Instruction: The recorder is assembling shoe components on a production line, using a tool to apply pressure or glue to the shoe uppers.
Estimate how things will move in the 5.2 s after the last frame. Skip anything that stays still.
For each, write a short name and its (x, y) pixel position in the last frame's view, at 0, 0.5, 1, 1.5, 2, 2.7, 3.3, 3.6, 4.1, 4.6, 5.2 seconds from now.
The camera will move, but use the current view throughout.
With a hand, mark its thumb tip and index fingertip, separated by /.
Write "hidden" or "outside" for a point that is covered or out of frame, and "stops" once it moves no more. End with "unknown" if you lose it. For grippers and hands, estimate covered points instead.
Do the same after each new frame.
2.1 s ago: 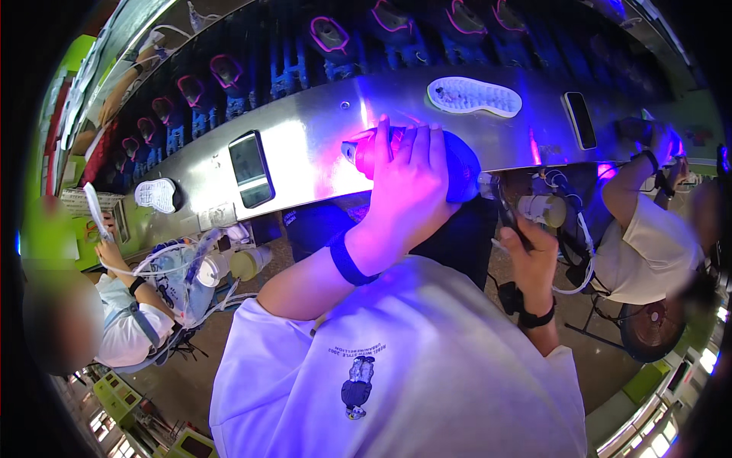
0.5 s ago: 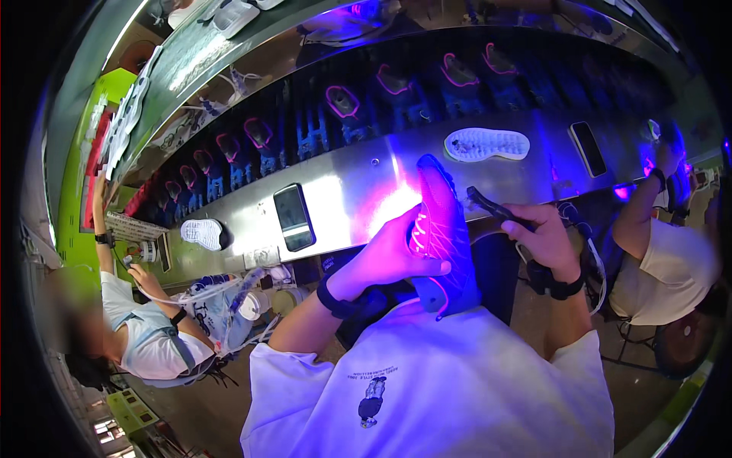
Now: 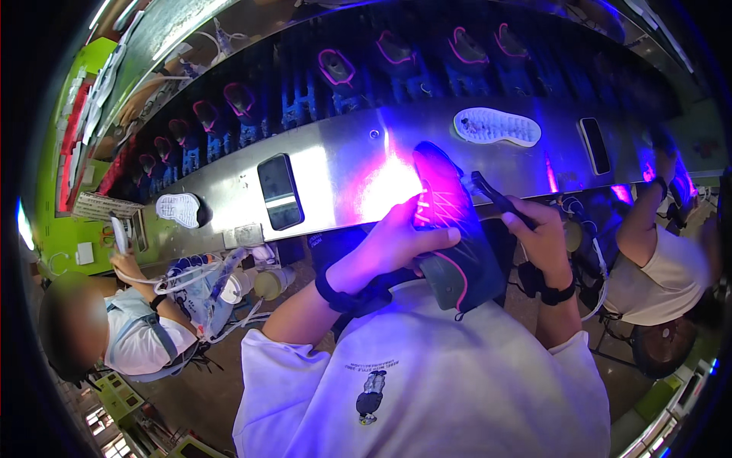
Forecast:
black glue brush with hose: (498, 199) (512, 225) (527, 215) (524, 195) (508, 217) (520, 179) (519, 170) (526, 169) (537, 188) (551, 165) (468, 177)
dark shoe upper with pink trim: (451, 229) (416, 189) (430, 211) (439, 211) (435, 210) (286, 101) (303, 80) stops
dark shoe upper with pink trim: (337, 72) (337, 72) (337, 72) (337, 72) (337, 72) (337, 72) (337, 72) (321, 80) (389, 108) (421, 186) (426, 220)
left hand: (458, 230)/(452, 200) (422, 191)/(411, 170) (416, 188)/(429, 190) (400, 201)/(446, 225) (401, 199)/(445, 225) (293, 76)/(261, 75) (304, 55)/(290, 51) (322, 49)/(302, 36) (391, 105)/(381, 72) (442, 190)/(456, 167) (433, 257)/(436, 227)
right hand: (506, 222)/(505, 203) (517, 242)/(510, 227) (536, 237)/(532, 217) (535, 217)/(529, 190) (508, 231)/(506, 207) (523, 213)/(524, 191) (521, 197)/(522, 176) (529, 196)/(529, 175) (537, 213)/(540, 194) (551, 189)/(551, 174) (478, 187)/(474, 179)

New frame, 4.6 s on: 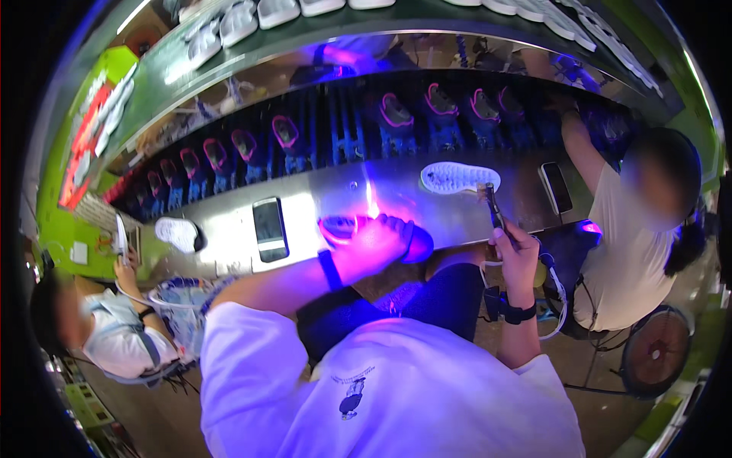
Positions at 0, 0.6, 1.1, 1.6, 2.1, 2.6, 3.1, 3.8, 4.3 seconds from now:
black glue brush with hose: (494, 211) (418, 229) (430, 247) (443, 277) (462, 278) (488, 258) (467, 213) (473, 225) (479, 260)
dark shoe upper with pink trim: (375, 238) (377, 268) (387, 270) (382, 265) (401, 249) (414, 225) (406, 193) (421, 250) (429, 257)
left hand: (394, 242)/(407, 220) (381, 301)/(381, 273) (384, 306)/(390, 284) (390, 296)/(392, 263) (424, 271)/(414, 228) (449, 248)/(428, 197) (389, 231)/(389, 163) (425, 285)/(423, 215) (428, 257)/(424, 236)
right hand: (495, 233)/(496, 220) (426, 238)/(423, 231) (439, 260)/(439, 247) (451, 290)/(446, 278) (466, 294)/(458, 283) (489, 275)/(492, 260) (465, 230)/(465, 217) (482, 242)/(478, 226) (481, 272)/(477, 259)

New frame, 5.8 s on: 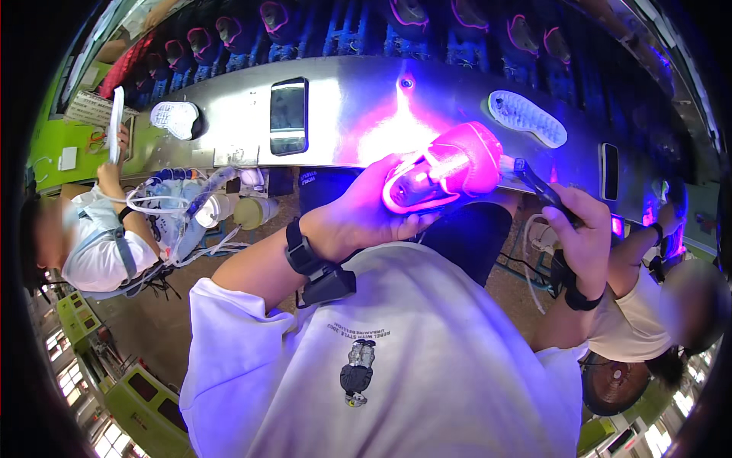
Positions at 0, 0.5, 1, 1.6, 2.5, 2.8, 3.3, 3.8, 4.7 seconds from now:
black glue brush with hose: (540, 189) (513, 213) (538, 200) (546, 219) (535, 160) (549, 145) (626, 155) stops
dark shoe upper with pink trim: (446, 172) (459, 172) (448, 147) (453, 159) (436, 137) (417, 138) (491, 168) (485, 168) (484, 139)
left hand: (405, 151)/(443, 179) (416, 148)/(455, 181) (415, 158)/(453, 124) (440, 181)/(476, 192) (413, 156)/(438, 141) (403, 159)/(420, 150) (470, 182)/(489, 176) (470, 190)/(497, 195) (485, 175)/(478, 127)
right hand: (546, 215)/(546, 187) (500, 215)/(506, 193) (528, 223)/(533, 199) (531, 241)/(539, 212) (532, 188)/(537, 168) (549, 170)/(562, 148) (541, 254)/(564, 252) (551, 258)/(560, 249) (591, 221)/(584, 169)

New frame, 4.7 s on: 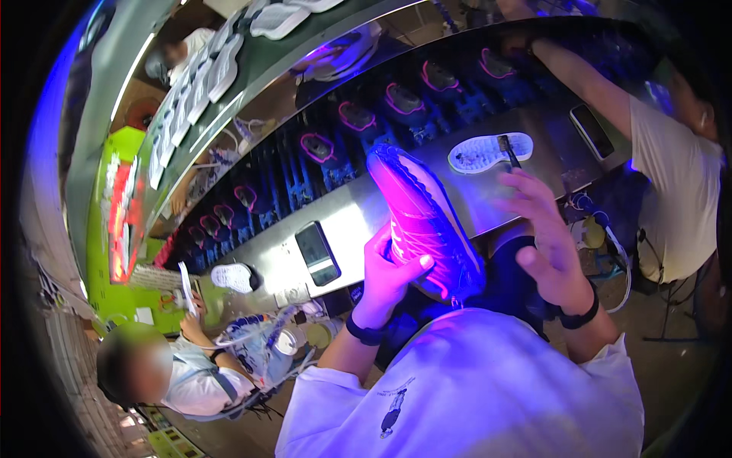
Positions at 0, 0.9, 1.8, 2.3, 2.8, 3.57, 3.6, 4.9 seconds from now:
black glue brush with hose: (510, 156) (526, 158) (537, 152) (549, 159) (537, 169) (513, 200) (506, 203) (499, 235)
dark shoe upper with pink trim: (427, 223) (382, 186) (307, 157) stops
dark shoe upper with pink trim: (319, 150) (319, 150) (325, 147) (375, 131) (437, 199) (449, 250) (448, 253) (457, 259)
left hand: (431, 259)/(417, 216) (371, 176)/(358, 164) (321, 129)/(304, 129) (365, 86)/(353, 90) (421, 225)/(432, 205) (480, 269)/(449, 238) (482, 279)/(453, 248) (476, 288)/(475, 259)
right hand: (523, 256)/(506, 199) (533, 178)/(535, 146) (540, 168)/(543, 147) (547, 180)/(550, 169) (537, 191)/(535, 171) (524, 212)/(516, 192) (518, 215)/(509, 196) (513, 248)/(505, 230)

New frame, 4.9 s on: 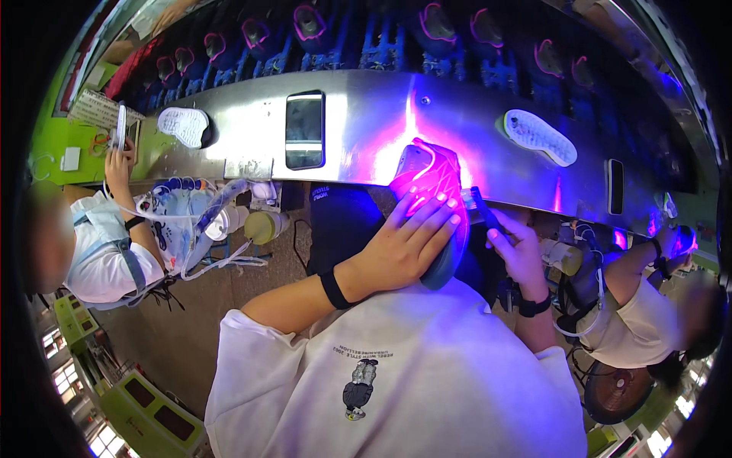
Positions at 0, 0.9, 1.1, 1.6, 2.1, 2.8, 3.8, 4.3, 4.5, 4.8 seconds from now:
black glue brush with hose: (485, 213) (534, 256) (551, 247) (560, 183) (561, 179) (540, 215) (554, 245) (569, 234) (573, 213) (557, 195)
dark shoe upper with pink trim: (432, 212) (498, 198) (504, 185) (495, 133) (509, 176) (528, 222) (508, 177) (507, 206) (495, 197) (480, 181)
left hand: (434, 255)/(454, 222) (509, 216)/(509, 169) (524, 207)/(518, 157) (469, 182)/(485, 105) (473, 235)/(494, 143) (510, 236)/(507, 192) (498, 179)/(491, 143) (483, 171)/(489, 181) (461, 169)/(484, 189) (441, 170)/(487, 207)
right hand: (489, 235)/(487, 213) (524, 273)/(530, 248) (547, 264)/(558, 240) (546, 203)/(552, 178) (559, 200)/(561, 168) (536, 235)/(542, 208) (555, 262)/(554, 236) (567, 256)/(572, 226) (575, 235)/(575, 202) (554, 212)/(553, 181)

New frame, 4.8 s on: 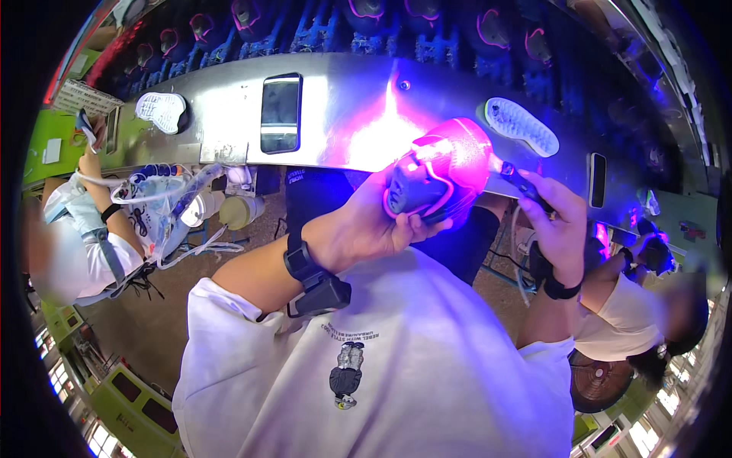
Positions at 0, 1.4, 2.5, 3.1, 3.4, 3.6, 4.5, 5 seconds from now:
black glue brush with hose: (524, 187) (539, 192) (532, 176) (563, 190) (562, 201) (520, 181) (470, 204) (474, 203)
dark shoe upper with pink trim: (440, 174) (294, 18) hidden hidden hidden hidden hidden hidden
dark shoe upper with pink trim: (366, 9) (366, 9) (383, 23) (444, 146) (462, 145) (426, 168) (418, 186) (421, 185)
left hand: (404, 158)/(450, 195) outside outside (449, 166)/(475, 141) (450, 169)/(479, 128) (439, 196)/(439, 145) (414, 226)/(429, 203) (420, 225)/(439, 196)
right hand: (520, 203)/(521, 173) (529, 206)/(534, 190) (527, 199)/(533, 182) (553, 203)/(564, 183) (551, 215)/(563, 192) (520, 193)/(526, 172) (472, 214)/(469, 195) (476, 219)/(472, 200)

